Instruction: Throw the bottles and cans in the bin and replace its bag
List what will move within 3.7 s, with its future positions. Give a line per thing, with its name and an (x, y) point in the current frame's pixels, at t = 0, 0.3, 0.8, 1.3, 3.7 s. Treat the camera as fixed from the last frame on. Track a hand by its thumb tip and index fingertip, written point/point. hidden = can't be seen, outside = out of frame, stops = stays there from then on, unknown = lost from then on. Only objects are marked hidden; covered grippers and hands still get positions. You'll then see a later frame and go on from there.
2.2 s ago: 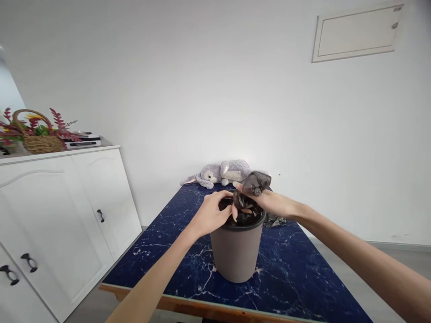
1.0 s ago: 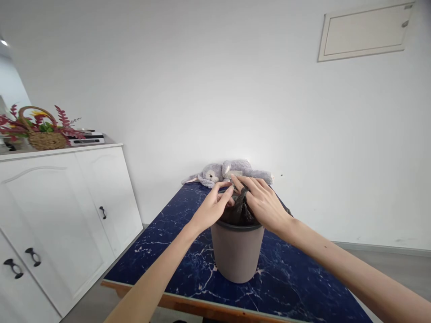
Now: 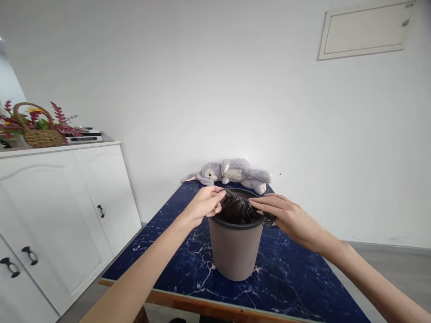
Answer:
left hand: (226, 192)/(226, 196) (230, 186)/(230, 192) (219, 196)/(219, 204) (203, 199)/(203, 192) (174, 248)/(175, 244)
right hand: (274, 211)/(249, 205) (267, 203)/(260, 205) (272, 205)/(280, 213) (237, 206)/(234, 208) unknown

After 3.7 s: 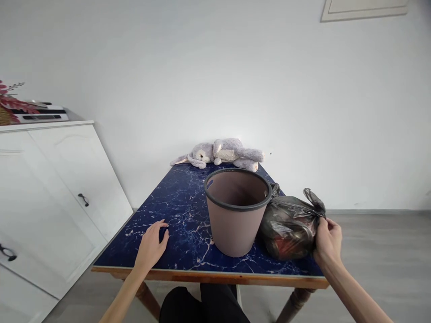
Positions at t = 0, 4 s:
empty black bin liner: (275, 190) (336, 251)
left hand: (168, 231)/(168, 227) (343, 154)/(332, 154)

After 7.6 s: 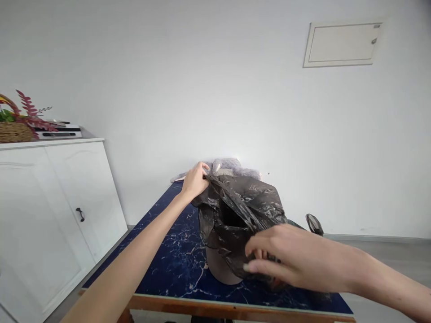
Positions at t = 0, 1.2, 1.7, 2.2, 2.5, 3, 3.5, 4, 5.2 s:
gray-brown plastic waste bin: (224, 260) (224, 260) (224, 260) (224, 260) (224, 260) (224, 260) (224, 260) (224, 260) (227, 227)
empty black bin liner: (241, 220) (237, 226) (238, 213) (235, 213) (234, 214) (234, 216) (229, 216) (230, 222) (225, 202)
left hand: (206, 182)/(210, 170) (223, 199)/(220, 202) (217, 180)/(215, 181) (207, 186)/(204, 185) (204, 198)/(201, 204) (202, 209)/(195, 230) (197, 223)/(191, 245) (194, 227)/(189, 250) (187, 250)/(184, 265)
right hand: (246, 266)/(250, 270) (232, 224)/(241, 225) (258, 183)/(257, 182) (276, 200)/(264, 191) (280, 229)/(272, 227) (266, 243)/(274, 254) (262, 240)/(253, 225) (266, 244)/(261, 247) (235, 210)/(244, 198)

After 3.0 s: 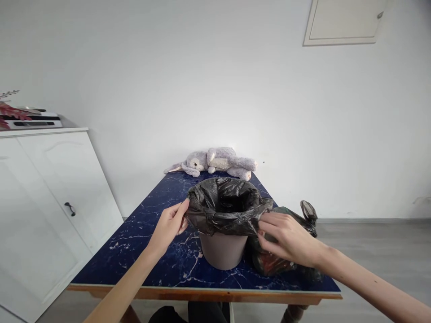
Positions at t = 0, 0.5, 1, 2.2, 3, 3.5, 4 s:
gray-brown plastic waste bin: (223, 243) (223, 243) (223, 243) (219, 218) (256, 205) stops
empty black bin liner: (226, 206) (221, 207) (222, 213) (217, 192) (263, 184) stops
left hand: (191, 200)/(185, 222) (186, 215)/(181, 237) (183, 219)/(179, 242) (178, 242)/(175, 257) (179, 241)/(176, 255) (181, 239)/(178, 253) (182, 238)/(179, 250)
right hand: (259, 232)/(266, 243) (255, 230)/(245, 215) (258, 233)/(253, 237) (227, 200)/(237, 188) (237, 240)/(230, 233) (214, 252)/(213, 256) (217, 253)/(215, 256)

